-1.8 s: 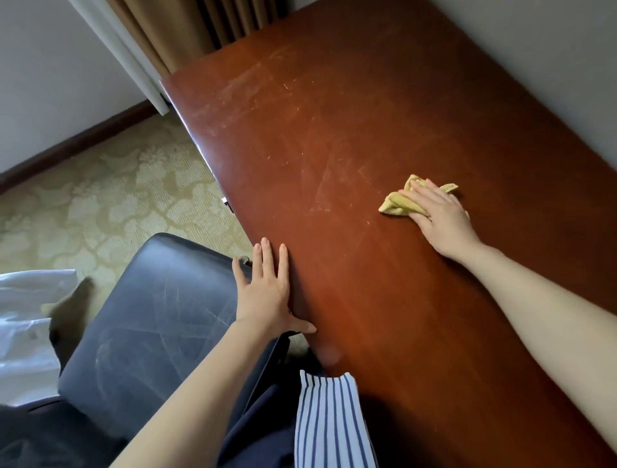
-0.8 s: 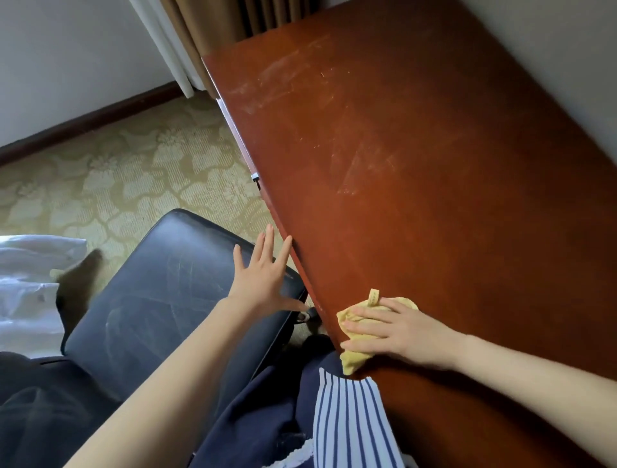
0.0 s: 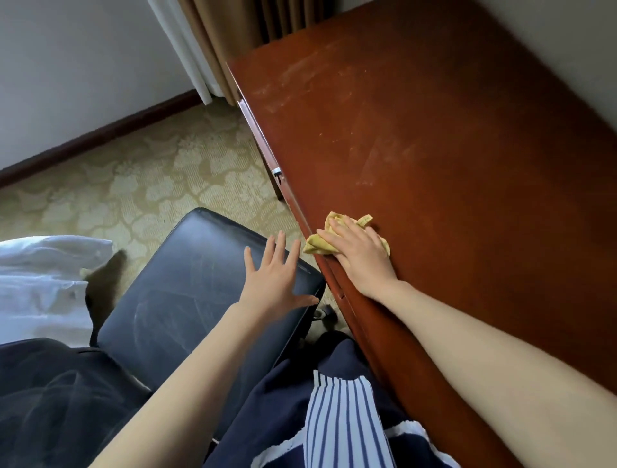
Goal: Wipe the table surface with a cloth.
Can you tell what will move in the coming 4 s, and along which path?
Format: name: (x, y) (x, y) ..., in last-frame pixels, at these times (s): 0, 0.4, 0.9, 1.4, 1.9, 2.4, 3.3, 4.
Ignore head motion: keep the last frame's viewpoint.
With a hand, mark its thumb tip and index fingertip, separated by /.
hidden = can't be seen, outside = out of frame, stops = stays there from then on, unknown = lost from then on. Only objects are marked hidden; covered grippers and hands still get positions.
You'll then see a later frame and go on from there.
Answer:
yellow cleaning cloth: (342, 236) (421, 322) outside (500, 368) (441, 399) (547, 298) (448, 346) (555, 194)
left hand: (318, 295)/(296, 233) (372, 330)/(378, 255) (386, 353)/(399, 271) (384, 345)/(401, 273) (374, 342)/(407, 271) (391, 313)/(408, 254) (410, 271)/(411, 215) (421, 257)/(421, 210)
right hand: (335, 249)/(317, 229) (415, 336)/(413, 308) outside (482, 361)/(505, 336) (431, 411)/(419, 381) (540, 312)/(544, 280) (446, 365)/(419, 341) (549, 203)/(552, 178)

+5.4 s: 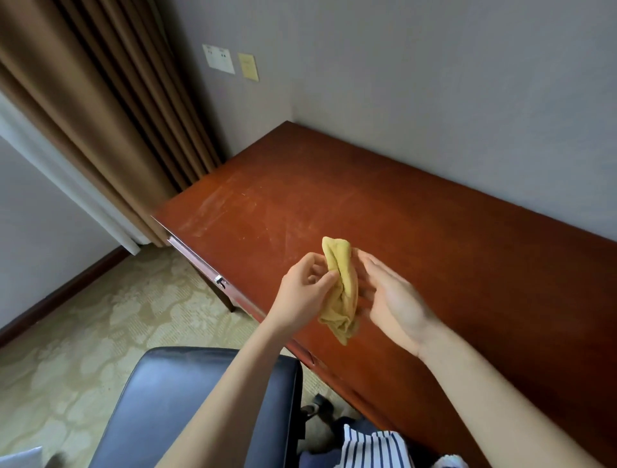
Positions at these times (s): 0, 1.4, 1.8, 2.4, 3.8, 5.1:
yellow cleaning cloth: (340, 288) (344, 307) (339, 313) (417, 282) (330, 259) (423, 333)
left hand: (336, 269)/(336, 269) (320, 301)/(324, 298) (326, 295)/(330, 296) (317, 322)/(321, 320) (315, 322)/(274, 290) (330, 311)/(281, 287)
right hand: (360, 258)/(339, 248) (354, 279)/(355, 274) (354, 290)/(343, 285) (392, 285)/(395, 274) (312, 270)/(309, 257) (416, 354)/(401, 326)

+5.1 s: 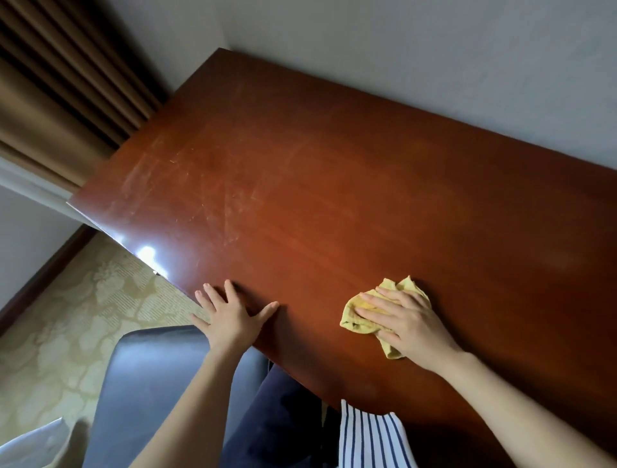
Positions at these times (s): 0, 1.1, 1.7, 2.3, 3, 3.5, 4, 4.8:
yellow cleaning cloth: (384, 312) (364, 133) (320, 150) (431, 159) (328, 98) (305, 156) (266, 204) (407, 172)
left hand: (278, 299)/(222, 277) (298, 150)/(306, 114) (298, 129)/(307, 114) (320, 161)/(339, 119) (296, 132)/(296, 118) (279, 134)/(286, 118) (292, 162)/(307, 129) (291, 172)/(310, 133)
right hand: (377, 334)/(358, 307) (349, 133)/(353, 122) (304, 152)/(308, 149) (418, 155)/(427, 145) (311, 98)/(311, 88) (283, 157)/(287, 150) (251, 204)/(256, 194) (389, 176)/(397, 162)

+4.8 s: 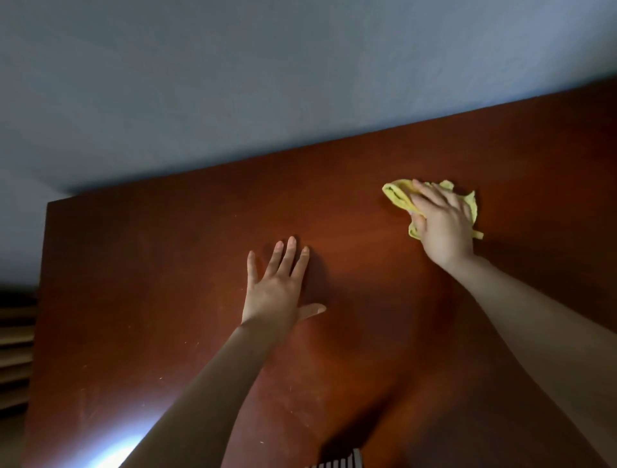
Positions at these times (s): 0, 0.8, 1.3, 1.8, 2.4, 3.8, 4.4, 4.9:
yellow cleaning cloth: (432, 204) (332, 274) (284, 427) (384, 465) (409, 329) outside outside outside
left hand: (326, 298)/(305, 238) (287, 343)/(267, 281) outside/(203, 392) outside/(235, 393) (258, 455)/(263, 375) outside outside outside
right hand: (414, 219)/(408, 200) (310, 293)/(299, 263) (251, 454)/(258, 395) (358, 454)/(363, 411) (377, 323)/(388, 292) outside outside outside

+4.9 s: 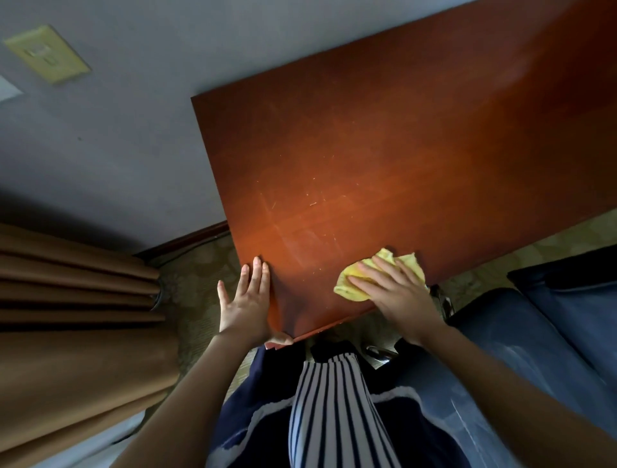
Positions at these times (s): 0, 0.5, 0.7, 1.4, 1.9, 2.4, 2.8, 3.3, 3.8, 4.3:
yellow cleaning cloth: (379, 276) (495, 230) (488, 229) (313, 309) (386, 258) (357, 220) (274, 267) (357, 296) (365, 227) (283, 284)
left hand: (295, 344)/(261, 261) (297, 340)/(262, 261) (298, 342)/(261, 261) (285, 344)/(264, 260) (287, 338)/(265, 260) (250, 284)/(246, 282) (236, 292)/(229, 312) (281, 309)/(240, 258) (282, 334)/(240, 261) (256, 323)/(219, 275)
right hand: (386, 304)/(353, 276) (479, 234)/(476, 210) (469, 233)/(471, 205) (307, 333)/(290, 321) (378, 271)/(356, 248) (338, 230)/(331, 205) (260, 287)/(244, 268) (351, 325)/(328, 302) (349, 237)/(339, 216) (266, 306)/(253, 283)

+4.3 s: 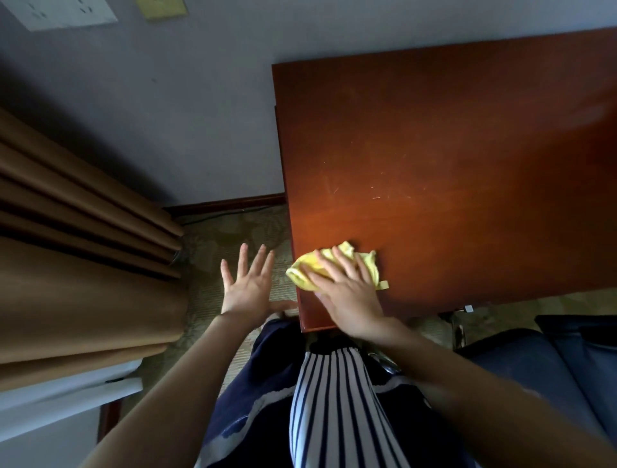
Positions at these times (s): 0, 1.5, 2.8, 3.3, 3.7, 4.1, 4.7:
yellow cleaning cloth: (334, 268) (386, 234) (520, 237) (464, 289) (535, 240) (516, 154) (423, 210)
left hand: (298, 300)/(270, 244) (311, 259)/(296, 198) (371, 261)/(316, 199) (370, 261)/(317, 199) (384, 243)/(325, 194) (383, 242)/(320, 190) (381, 241)/(320, 190)
right hand: (313, 286)/(302, 260) (358, 235)/(363, 210) (492, 237)/(499, 209) (447, 298)/(435, 268) (513, 240)/(516, 216) (493, 157)/(497, 136) (418, 230)/(398, 214)

